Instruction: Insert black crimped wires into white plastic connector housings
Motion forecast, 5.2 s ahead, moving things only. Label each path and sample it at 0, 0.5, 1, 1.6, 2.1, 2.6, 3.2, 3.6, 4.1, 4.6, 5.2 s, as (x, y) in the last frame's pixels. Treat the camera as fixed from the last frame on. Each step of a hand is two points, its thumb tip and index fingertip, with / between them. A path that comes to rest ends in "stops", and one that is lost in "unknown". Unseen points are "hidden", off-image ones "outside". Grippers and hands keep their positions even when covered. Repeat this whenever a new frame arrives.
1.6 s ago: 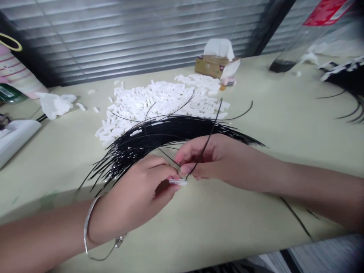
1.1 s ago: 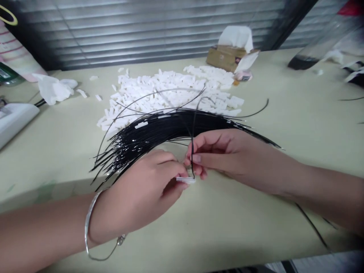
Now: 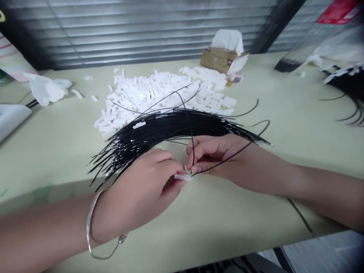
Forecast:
black crimped wire: (250, 142) (298, 179) (270, 155) (302, 193) (261, 144) (265, 147) (275, 148) (283, 159) (304, 211) (305, 181) (293, 172)
black crimped wire: (184, 108) (182, 108) (179, 113) (174, 115) (181, 111) (180, 112) (182, 111) (182, 111) (177, 112) (143, 125) (159, 118)
black crimped wire: hidden hidden hidden hidden (163, 153) (152, 113) (164, 107) (162, 112) (185, 113) (195, 107) (203, 112)
right hand: (188, 171)/(195, 176) (187, 171)/(190, 180) (190, 172)/(194, 175) (189, 169)/(194, 177) (209, 145)/(208, 152) (193, 146)/(187, 137) (189, 159)/(190, 144) (190, 166)/(195, 152) (191, 169)/(198, 168) (189, 168)/(198, 161) (188, 157)/(188, 144)

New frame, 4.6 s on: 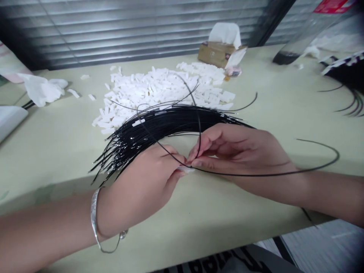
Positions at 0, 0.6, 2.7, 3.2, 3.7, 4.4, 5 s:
black crimped wire: (304, 171) (292, 163) (291, 161) (296, 167) (295, 165) (289, 161) (287, 160)
black crimped wire: (142, 123) (158, 116) (161, 116) (162, 116) (155, 116) (159, 116) (164, 114)
black crimped wire: (195, 102) (202, 107) (187, 102) (162, 118) (174, 106) (173, 107) (175, 109)
right hand: (190, 164)/(199, 156) (189, 153)/(188, 140) (192, 153)/(185, 137) (193, 158)/(184, 136) (193, 156)/(190, 138) (190, 156)/(190, 140) (192, 157)/(192, 140)

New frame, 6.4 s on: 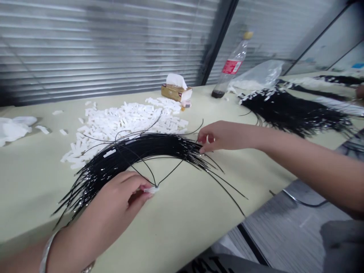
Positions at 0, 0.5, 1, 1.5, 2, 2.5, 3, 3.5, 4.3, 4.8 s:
black crimped wire: (185, 159) (183, 156) (182, 158) (173, 142) (177, 148) (181, 151) (194, 162) (179, 147) (176, 145) (165, 140)
black crimped wire: (128, 149) (127, 146) (135, 149) (138, 148) (138, 149) (138, 148) (133, 152) (134, 150) (137, 151) (140, 150)
black crimped wire: (148, 137) (151, 136) (161, 145) (167, 144) (168, 144) (168, 145) (164, 147) (171, 145) (168, 145) (161, 147)
black crimped wire: hidden hidden hidden hidden hidden hidden hidden (143, 139) (146, 148) (162, 149)
right hand: (200, 149)/(202, 145) (203, 150)/(208, 150) (165, 194)/(169, 192) (155, 181)/(163, 184) (157, 177)/(162, 184) (158, 179)/(162, 186) (163, 183)/(162, 190) (182, 150)/(186, 148) (167, 188)/(171, 190) (159, 182)/(166, 187)

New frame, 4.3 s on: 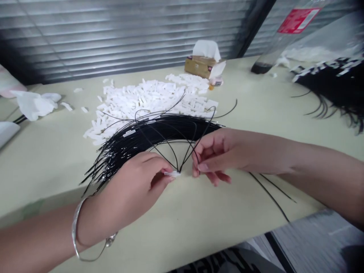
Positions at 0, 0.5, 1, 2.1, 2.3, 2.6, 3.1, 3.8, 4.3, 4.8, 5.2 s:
black crimped wire: (206, 127) (193, 120) (192, 120) (180, 117) (172, 121) (175, 127) (173, 127) (185, 120) (195, 117) (191, 116) (190, 116)
black crimped wire: (138, 126) (139, 127) (139, 128) (136, 132) (135, 133) (135, 136) (133, 137) (136, 133) (134, 130) (135, 131) (137, 134)
black crimped wire: (195, 127) (187, 127) (186, 128) (177, 129) (171, 132) (171, 135) (172, 134) (182, 130) (185, 127) (184, 125) (185, 130)
black crimped wire: (171, 127) (189, 130) (188, 132) (187, 128) (192, 125) (187, 129) (183, 130) (193, 130) (196, 127) stops
right hand: (195, 174)/(200, 177) (183, 166)/(191, 173) (183, 164)/(192, 174) (185, 164)/(186, 169) (182, 161)/(183, 167) (183, 160)/(186, 163) (184, 166)/(185, 168) (180, 165)/(188, 169) (181, 161)/(187, 166) (236, 149)/(242, 148) (222, 146)/(231, 148)

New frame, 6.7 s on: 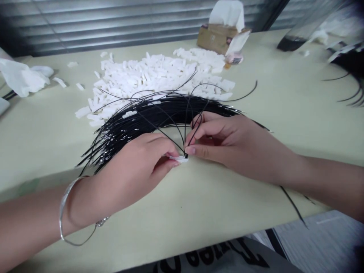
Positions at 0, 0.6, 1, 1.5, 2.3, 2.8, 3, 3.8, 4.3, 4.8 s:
white plastic connector housing: (180, 159) (179, 159) (179, 158) (179, 161) (176, 155) (160, 145) (168, 160) (178, 155) (175, 155) (175, 158)
black crimped wire: (189, 102) (182, 104) (181, 104) (187, 100) (197, 96) (195, 95) (199, 109) (206, 98) (201, 99) (190, 99)
black crimped wire: (136, 111) (136, 112) (134, 112) (132, 111) (135, 109) (139, 106) (141, 104) (147, 100) (146, 101) hidden
black crimped wire: (199, 112) (189, 108) (188, 108) hidden hidden hidden hidden hidden hidden hidden
black crimped wire: (201, 116) (199, 116) (197, 118) (200, 113) (204, 109) hidden hidden hidden hidden hidden
small bunch of black crimped wires: hidden hidden hidden hidden hidden hidden hidden (185, 94) (183, 99) (171, 96)
left hand: (174, 160)/(176, 161) (175, 160)/(176, 159) (175, 160)/(174, 160) (172, 159)/(176, 160) (168, 155)/(174, 158) (162, 140)/(159, 144) (162, 156)/(165, 160) (168, 154)/(169, 160) (169, 156)/(177, 157) (170, 161)/(164, 144)
right hand: (183, 151)/(187, 154) (187, 148)/(187, 158) (188, 149)/(187, 160) (191, 144)/(202, 140) (244, 83)/(246, 87) (181, 136)/(175, 130) (256, 89)/(239, 100) (252, 112)/(259, 120) (210, 141)/(208, 133) (179, 139)/(177, 125)

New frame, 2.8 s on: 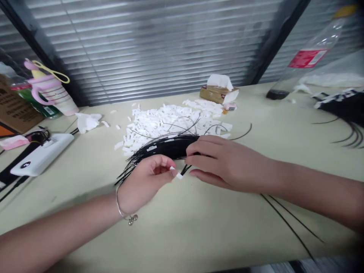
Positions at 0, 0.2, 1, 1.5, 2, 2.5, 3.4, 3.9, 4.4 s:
white plastic connector housing: (177, 174) (182, 185) (190, 182) (187, 183) (188, 185) (189, 185) (188, 187) (190, 187) (191, 186)
black crimped wire: (199, 143) (203, 150) (208, 141) (205, 142) (196, 143) (189, 143) (187, 144) (188, 144) (194, 146)
small bunch of black crimped wires: hidden hidden (193, 139) (192, 142) (184, 140) (172, 141) (168, 143) (169, 142) (171, 144)
left hand: (178, 170)/(176, 173) (178, 182)/(180, 185) (182, 181)/(183, 186) (183, 183)/(189, 185) (184, 187)/(179, 172) (185, 188)/(182, 179) (187, 187)/(181, 182) (188, 185)/(182, 179) (189, 186)/(184, 180)
right hand: (191, 168)/(187, 164) (232, 145)/(227, 148) (238, 155)/(249, 159) (213, 173)/(212, 166) (190, 170)/(188, 160) (184, 172)/(183, 167) (180, 176)/(179, 173) (180, 178)/(186, 176) (182, 184)/(184, 179)

